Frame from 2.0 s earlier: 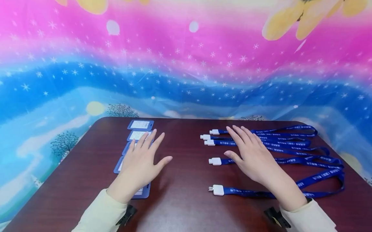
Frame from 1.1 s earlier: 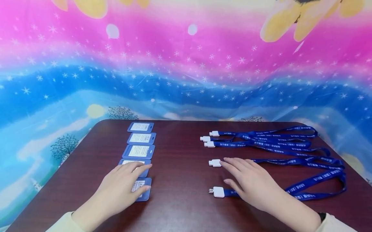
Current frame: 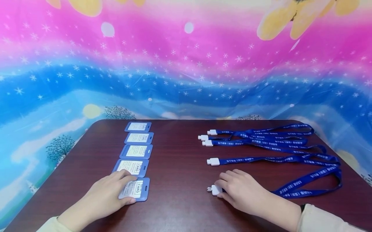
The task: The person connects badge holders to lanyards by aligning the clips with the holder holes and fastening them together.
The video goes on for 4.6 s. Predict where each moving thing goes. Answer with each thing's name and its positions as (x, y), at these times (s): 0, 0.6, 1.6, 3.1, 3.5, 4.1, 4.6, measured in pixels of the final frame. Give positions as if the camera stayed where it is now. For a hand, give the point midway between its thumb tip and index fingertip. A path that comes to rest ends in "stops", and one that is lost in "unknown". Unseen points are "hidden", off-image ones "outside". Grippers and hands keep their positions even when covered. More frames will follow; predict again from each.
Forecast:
blue lanyard with white clip: (283, 192) (280, 191) (273, 190) (249, 185) (244, 183) (231, 182) (227, 179)
right hand: (219, 192) (216, 195) (208, 195) (186, 191) (179, 190) (163, 188) (160, 188)

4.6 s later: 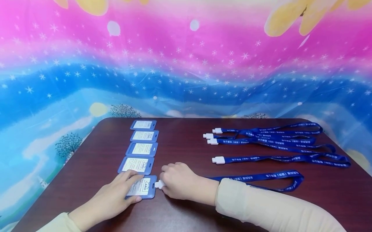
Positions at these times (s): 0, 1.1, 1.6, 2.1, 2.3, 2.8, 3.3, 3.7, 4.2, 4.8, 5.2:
blue lanyard with white clip: (234, 179) (229, 181) (225, 186) stops
left hand: (145, 189) (145, 191) (139, 188) (143, 185) (144, 186) (142, 184) (142, 183) (140, 180) (142, 170) (143, 166) (145, 167)
right hand: (165, 185) (161, 188) (174, 184) (196, 169) (203, 164) (215, 160) (220, 163) (220, 162) (218, 162) (218, 162) (214, 163)

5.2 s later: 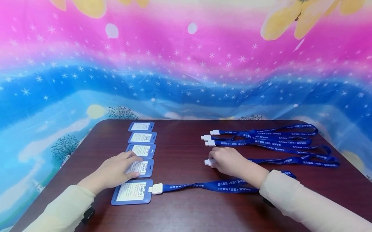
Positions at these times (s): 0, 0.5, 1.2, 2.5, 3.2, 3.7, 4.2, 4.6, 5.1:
blue lanyard with white clip: (273, 161) (260, 160) (238, 163) (220, 161) stops
right hand: (212, 165) (201, 165) (178, 168) (158, 166) stops

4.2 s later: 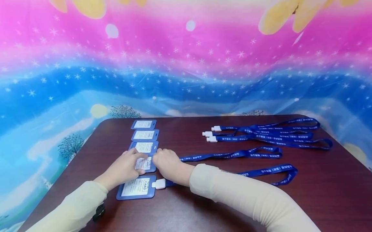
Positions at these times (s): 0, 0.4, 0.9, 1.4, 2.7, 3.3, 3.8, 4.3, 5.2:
blue lanyard with white clip: (270, 139) (270, 139) (270, 139) (270, 139) (270, 139) (270, 139) (268, 139) (266, 139) (262, 141)
left hand: (148, 166) (148, 166) (148, 167) (145, 159) (140, 145) (146, 143) (141, 140) (143, 145) (148, 148)
right hand: (158, 162) (159, 162) (160, 164) (176, 155) (209, 138) (213, 136) (214, 139) (209, 142) (205, 146)

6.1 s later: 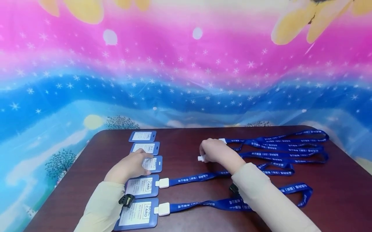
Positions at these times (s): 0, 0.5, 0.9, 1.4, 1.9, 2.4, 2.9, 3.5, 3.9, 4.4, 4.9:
blue lanyard with white clip: (264, 155) (249, 157) (235, 158) (225, 158) (221, 157) (220, 157) (219, 157) (215, 158) (218, 159) stops
left hand: (153, 166) (153, 167) (153, 166) (153, 165) (152, 165) (152, 165) (153, 165) (153, 165) (154, 160) (155, 158) (155, 157)

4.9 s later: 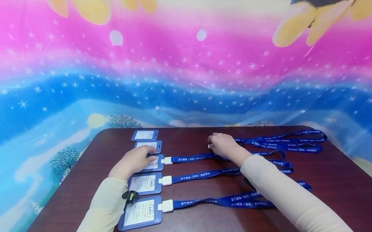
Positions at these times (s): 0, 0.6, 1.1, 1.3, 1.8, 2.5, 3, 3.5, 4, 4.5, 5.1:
blue lanyard with white clip: (267, 144) (266, 144) (266, 144) (266, 143) (265, 143) (265, 144) (256, 146) (242, 147) (231, 147) (228, 147) (227, 147)
blue badge holder with card: (148, 146) (148, 146) (148, 146) (148, 146) (150, 147) (155, 148) stops
left hand: (158, 155) (154, 151) (154, 150) (153, 148) (152, 145) (160, 148) stops
right hand: (211, 146) (211, 148) (214, 147) (213, 147) (213, 147) (213, 146) (204, 146) (187, 145) (175, 146) (172, 146) (172, 146)

